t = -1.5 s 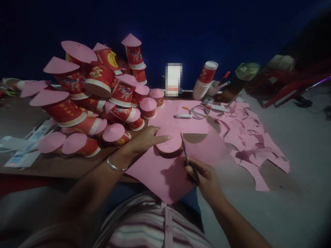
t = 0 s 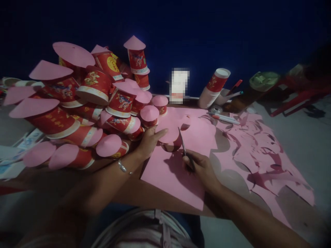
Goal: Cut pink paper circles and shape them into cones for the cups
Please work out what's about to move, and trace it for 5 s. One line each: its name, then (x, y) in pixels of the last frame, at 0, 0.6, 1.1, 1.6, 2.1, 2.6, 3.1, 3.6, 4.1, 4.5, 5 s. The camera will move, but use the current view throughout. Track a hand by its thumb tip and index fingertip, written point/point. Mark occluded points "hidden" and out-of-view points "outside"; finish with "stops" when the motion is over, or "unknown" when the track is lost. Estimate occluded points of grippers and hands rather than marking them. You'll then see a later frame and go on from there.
pink paper circle: (168, 133) (167, 133) (167, 134) (166, 134) (165, 135) (165, 136) (164, 137) (163, 138) stops
left hand: (168, 130)/(170, 125) (167, 130)/(170, 126) (168, 131)/(170, 126) (167, 130)/(169, 127) (168, 130)/(170, 127) (167, 131)/(168, 128) (166, 129)/(167, 129) (167, 131)/(167, 131) (167, 131)/(167, 131) (166, 130)/(166, 131) (168, 132)/(165, 135)
right hand: (182, 156)/(182, 162) (182, 157)/(178, 157) (182, 157)/(177, 156) (181, 157)/(177, 156) (180, 158)/(177, 158) (180, 158)/(175, 154) (180, 159)/(175, 156) (179, 160)/(175, 155) (179, 161)/(175, 156) stops

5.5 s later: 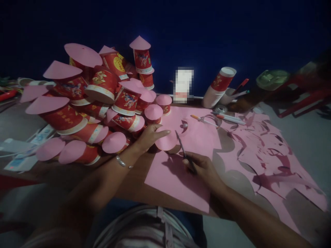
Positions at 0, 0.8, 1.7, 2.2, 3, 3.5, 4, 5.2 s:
black-handled scissors: (185, 154) (185, 155) (185, 155) (185, 155) (181, 172) (181, 184) (196, 157) (196, 144)
pink paper circle: (166, 138) (166, 139) (165, 139) (164, 139) (166, 133) (165, 133) (167, 133) (174, 136)
pink paper sheet with round holes: (184, 160) (184, 160) (184, 160) (184, 160) (184, 160) (189, 179) (190, 167) (193, 165)
left hand: (172, 132)/(166, 135) (173, 133)/(169, 136) (172, 133)/(169, 133) (171, 131)/(166, 133) (162, 124)/(160, 127) (162, 124)/(161, 126) (169, 129)/(170, 127) (175, 138)/(172, 132)
right hand: (182, 159)/(177, 156) (182, 159)/(177, 156) (183, 160)/(177, 157) (182, 160)/(178, 157) (193, 180)/(184, 173) (190, 184)/(177, 177) (208, 161)/(198, 155) (210, 148)/(197, 144)

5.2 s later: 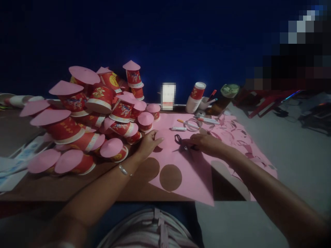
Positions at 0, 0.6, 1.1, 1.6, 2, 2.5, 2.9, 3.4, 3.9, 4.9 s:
black-handled scissors: (184, 143) (180, 137) (186, 138) (185, 139) (187, 139) (186, 143) (181, 142) stops
pink paper circle: (164, 137) (187, 136) (169, 142) (170, 141) (169, 140) (164, 136) (162, 135) (160, 132) (161, 133) (158, 129)
left hand: (166, 139)/(163, 135) (159, 140)/(163, 139) (156, 144)/(166, 145) (161, 142)/(170, 143) (168, 136)/(168, 135) (165, 136)/(164, 135) (165, 135)/(162, 135) (162, 132)/(159, 132) (162, 133)/(160, 133) (158, 132)/(159, 130)
right hand: (195, 145)/(184, 143) (194, 142)/(192, 145) (179, 139)/(178, 137) (179, 141)/(178, 139) (177, 142)/(180, 143) (183, 151)/(182, 152) (186, 149)/(188, 151) (185, 146)/(185, 143) (186, 146)/(186, 146) (181, 149)/(176, 143)

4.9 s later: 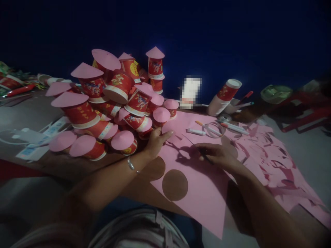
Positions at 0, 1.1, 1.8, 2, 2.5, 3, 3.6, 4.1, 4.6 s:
black-handled scissors: (198, 149) (194, 149) (194, 149) (194, 149) (199, 148) (221, 146) stops
pink paper circle: (174, 129) (176, 134) (176, 133) (176, 133) (172, 130) (176, 131) (181, 146) (184, 150) (189, 152)
left hand: (173, 132)/(175, 129) (175, 133)/(176, 131) (175, 134)/(176, 132) (176, 133)/(176, 132) (172, 130)/(172, 127) (176, 133)/(175, 131) (181, 140)/(176, 142) (185, 144)/(179, 145) (188, 147)/(187, 143)
right hand: (197, 158)/(192, 147) (198, 156)/(189, 149) (198, 155)/(190, 148) (199, 155)/(190, 148) (206, 154)/(200, 149) (201, 147)/(198, 143) (190, 153)/(189, 154) (191, 150)/(191, 152) (193, 146)/(195, 139)

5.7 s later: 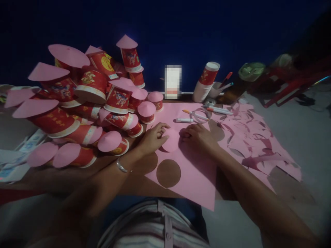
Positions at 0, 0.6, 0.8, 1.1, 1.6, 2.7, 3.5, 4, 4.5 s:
pink paper circle: (171, 141) (165, 147) stops
white glue tube: (184, 120) (184, 120) (185, 116) (180, 130) (189, 124) (180, 130) (181, 131) (181, 133) (194, 124)
small clear glue cap: hidden hidden hidden (173, 125) (171, 123) (168, 118) stops
left hand: (169, 138)/(169, 128) (165, 138)/(168, 130) (167, 135)/(166, 126) (180, 133)/(180, 122) (170, 127)/(172, 128) (184, 133)/(177, 131) (184, 135)/(178, 133) (185, 136)/(178, 134) (164, 143)/(168, 139)
right hand: (185, 136)/(183, 133) (189, 123)/(187, 120) (186, 119)/(182, 117) (183, 132)/(177, 131) (193, 124)/(189, 129) (189, 129)/(187, 135) (191, 129)/(186, 136) (189, 129)/(188, 144) (197, 122)/(197, 120)

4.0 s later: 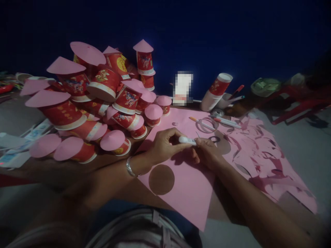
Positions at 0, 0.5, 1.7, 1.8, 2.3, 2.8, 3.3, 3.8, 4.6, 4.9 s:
white glue tube: (188, 141) (201, 134) (171, 147) (171, 147) (172, 143) (176, 142) (172, 141) (172, 145) (170, 147) (175, 141)
left hand: (191, 145)/(184, 141) (168, 149)/(172, 145) (161, 159)/(158, 161) (161, 159)/(158, 161) (162, 159)/(158, 161) (161, 159)/(158, 161) (162, 159)/(159, 161) (161, 159)/(158, 162) (160, 159)/(158, 162) (162, 159)/(161, 159)
right hand: (196, 139)/(193, 154) (204, 132)/(205, 129) (174, 148)/(170, 147) (174, 148)/(170, 147) (171, 145)/(170, 144) (175, 143)/(173, 143) (170, 143)/(170, 142) (173, 145)/(171, 145) (171, 148)/(169, 147) (174, 144)/(173, 143)

